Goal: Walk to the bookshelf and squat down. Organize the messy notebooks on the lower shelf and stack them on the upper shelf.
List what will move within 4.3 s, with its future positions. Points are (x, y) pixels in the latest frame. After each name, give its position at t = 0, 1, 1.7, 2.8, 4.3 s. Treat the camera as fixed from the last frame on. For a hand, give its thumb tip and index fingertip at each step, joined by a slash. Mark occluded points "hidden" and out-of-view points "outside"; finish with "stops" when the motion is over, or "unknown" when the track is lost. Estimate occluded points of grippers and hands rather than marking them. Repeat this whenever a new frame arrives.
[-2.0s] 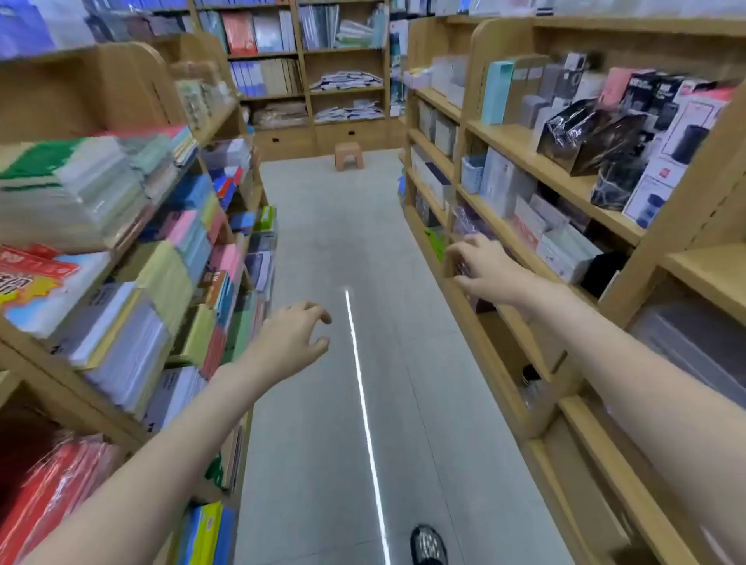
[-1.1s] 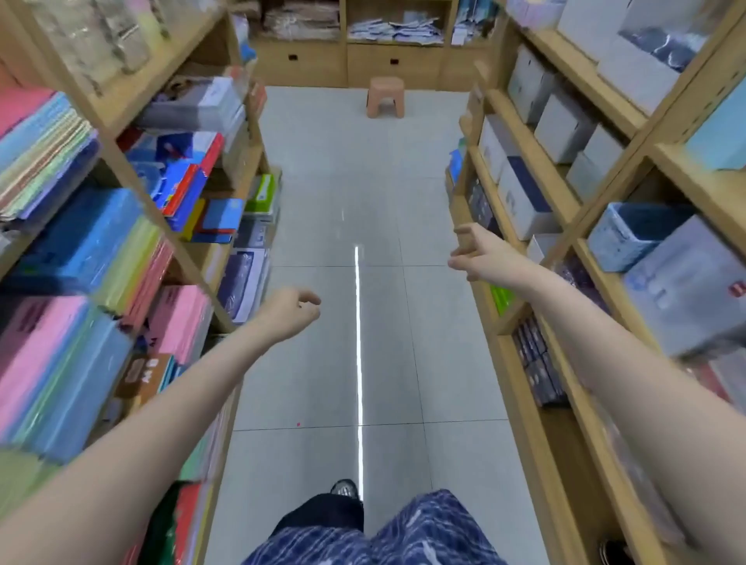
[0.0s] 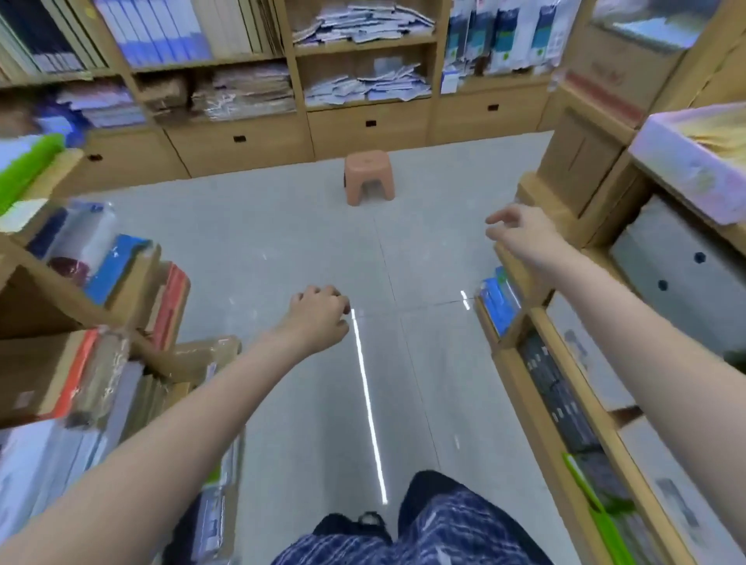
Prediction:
left hand: (342, 313)/(347, 301) (385, 27)/(389, 32) (394, 3)/(396, 6) (331, 5)/(328, 6) (304, 41)/(304, 39)
right hand: (489, 225)/(484, 217) outside outside outside (322, 36)/(319, 23)

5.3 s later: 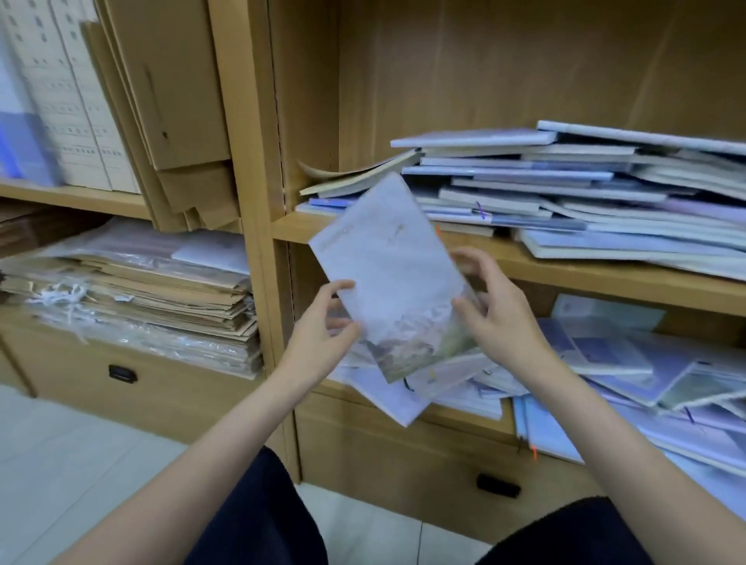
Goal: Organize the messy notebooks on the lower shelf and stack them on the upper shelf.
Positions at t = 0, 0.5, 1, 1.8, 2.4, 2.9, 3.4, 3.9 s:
small pale notebook with landscape cover: (396, 277) (360, 127) (342, 174) stops
white grid Sunny Beautiful notebook: (647, 135) (647, 135) (647, 135) (651, 121) (552, 226) (422, 405) (445, 405) (438, 370)
left hand: (361, 315)/(357, 278) (303, 203)/(301, 168) (384, 197)/(383, 156) (478, 230)/(502, 162) (488, 194)/(472, 153) (365, 320)/(359, 306) (396, 427)/(398, 378) (382, 380)/(387, 351)
right hand: (450, 289)/(443, 248) (390, 102)/(393, 90) (484, 153)/(491, 133) (664, 118)/(664, 117) (518, 264)/(526, 232) (460, 372)/(472, 331) (471, 398)/(483, 354) (465, 390)/(474, 350)

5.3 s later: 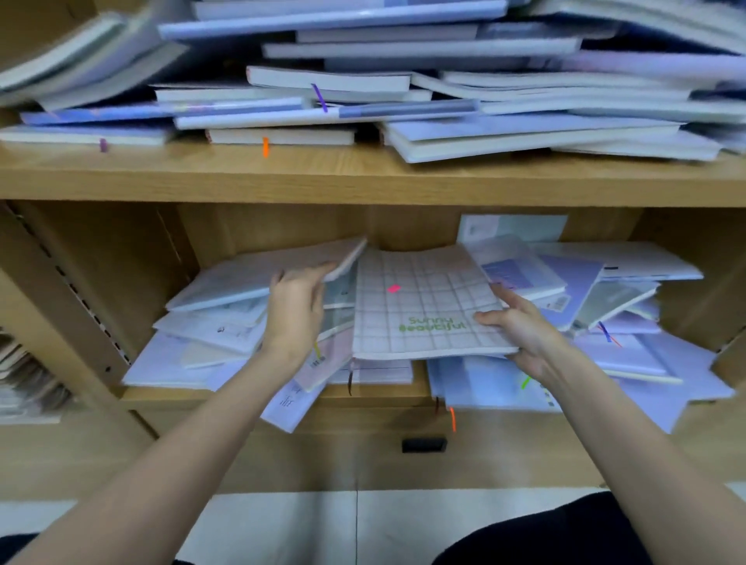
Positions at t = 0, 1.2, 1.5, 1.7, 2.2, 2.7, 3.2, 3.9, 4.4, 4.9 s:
white grid Sunny Beautiful notebook: (425, 303) (438, 353) (437, 344) (427, 343) hidden hidden hidden hidden hidden hidden
large pale notebook with blue-gray border: (266, 274) (424, 295) (432, 288) (421, 287) (408, 297) stops
pair of small blue-and-white notebooks: (219, 323) (219, 323) (219, 323) (219, 323) (221, 312) (201, 326) (85, 191) outside (26, 32) (26, 32)
green plaid notebook: (339, 291) (339, 291) (339, 291) (339, 291) (339, 291) (339, 291) (339, 291) (339, 291) (339, 291) (286, 286)
left hand: (309, 284)/(327, 261) (392, 346)/(372, 308) (345, 312)/(336, 278) (277, 341)/(257, 298) (200, 370)/(187, 337) (167, 366)/(159, 343) (21, 294)/outside outside outside/(12, 145) (190, 388)/(193, 344)
right hand: (474, 317)/(478, 282) (463, 321)/(471, 290) (469, 320)/(493, 290) (400, 313)/(414, 265) (257, 350)/(236, 308) (207, 330)/(209, 295) (89, 168)/(103, 66) outside (160, 37)/(143, 4) (261, 329)/(265, 292)

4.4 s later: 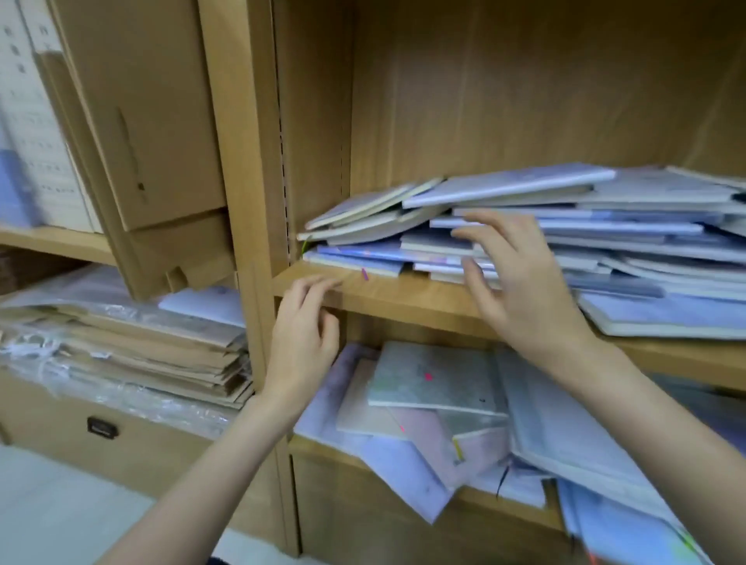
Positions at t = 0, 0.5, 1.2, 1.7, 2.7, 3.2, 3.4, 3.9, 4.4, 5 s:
green plaid notebook: (437, 379) (431, 380) (390, 396) (395, 419) (551, 414) (569, 413) stops
small gray-green notebook with yellow ribbon: (472, 424) (472, 424) (472, 424) (472, 424) (472, 424) (472, 397) (471, 392) (359, 424) (367, 377) (479, 173)
pink notebook: (449, 448) (449, 448) (449, 448) (449, 448) (449, 448) (449, 448) (449, 448) (442, 413) (444, 449) (444, 449)
left hand: (323, 308)/(337, 278) (349, 452)/(354, 413) (304, 400)/(298, 393) (364, 475)/(354, 448) (469, 447)/(494, 445) (468, 418)/(454, 400) (456, 403)/(458, 399) (321, 447)/(330, 430) (324, 428)/(329, 390) (423, 199)/(443, 179)
right hand: (471, 254)/(460, 231) (411, 415)/(415, 381) (407, 414)/(391, 409) (430, 456)/(457, 431) (543, 466)/(548, 414) (523, 465)/(514, 409) (529, 462)/(510, 408) (412, 450)/(425, 403) (415, 407)/(441, 335) (492, 172)/(500, 160)

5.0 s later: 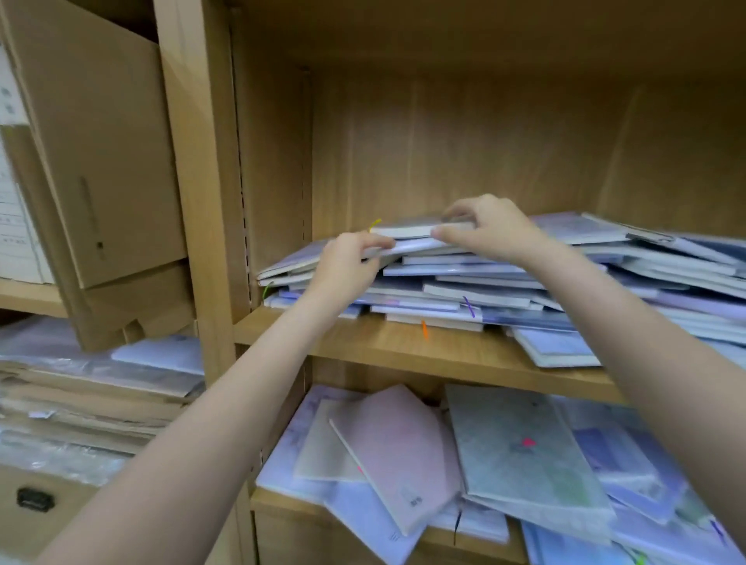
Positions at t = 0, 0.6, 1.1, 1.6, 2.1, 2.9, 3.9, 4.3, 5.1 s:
small gray-green notebook with yellow ribbon: (420, 228) (406, 250) stops
pink notebook: (396, 454) (383, 452) (380, 427) (348, 473) (504, 439) (528, 443) (493, 478) stops
beige notebook with photo cover: (326, 445) (326, 445) (326, 445) (348, 446) (370, 447) (356, 432) (355, 489) (365, 514) (354, 452)
left hand: (374, 250)/(392, 232) (321, 472)/(339, 447) (327, 499)/(326, 468) (324, 523)/(300, 474) (400, 474)/(386, 442) (352, 456)/(367, 441) (308, 519)/(284, 493) (306, 506)/(291, 465) (304, 490)/(292, 466)
right hand: (432, 226)/(440, 215) (390, 494)/(395, 457) (419, 450)/(411, 448) (404, 441)/(400, 426) (547, 457)/(559, 422) (476, 508)/(487, 459) (412, 493)/(414, 462) (441, 506)/(448, 505) (399, 454)/(399, 431)

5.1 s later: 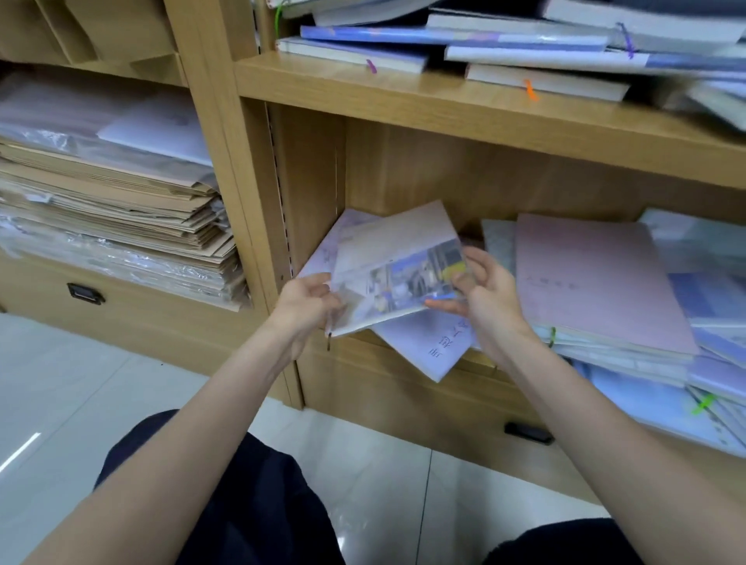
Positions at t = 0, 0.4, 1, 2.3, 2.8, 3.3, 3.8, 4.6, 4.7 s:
pink notebook: (597, 283) (597, 283) (597, 283) (597, 283) (597, 283) (597, 283) (484, 287) (367, 253) (369, 251)
beige notebook with photo cover: (396, 268) (372, 257) (364, 260) stops
lavender notebook with Chinese lettering: (429, 341) (429, 341) (436, 309) outside outside outside stops
left hand: (338, 301)/(325, 280) (347, 294)/(340, 272) (336, 350)/(355, 297) outside outside (330, 12)/outside (415, 332)/(403, 296) (321, 322)/(325, 290) (327, 326)/(333, 293)
right hand: (453, 272)/(454, 248) (401, 287)/(396, 270) (444, 352)/(431, 329) (592, 2)/outside outside outside (542, 326)/(557, 287) (405, 317)/(406, 288) (421, 312)/(413, 287)

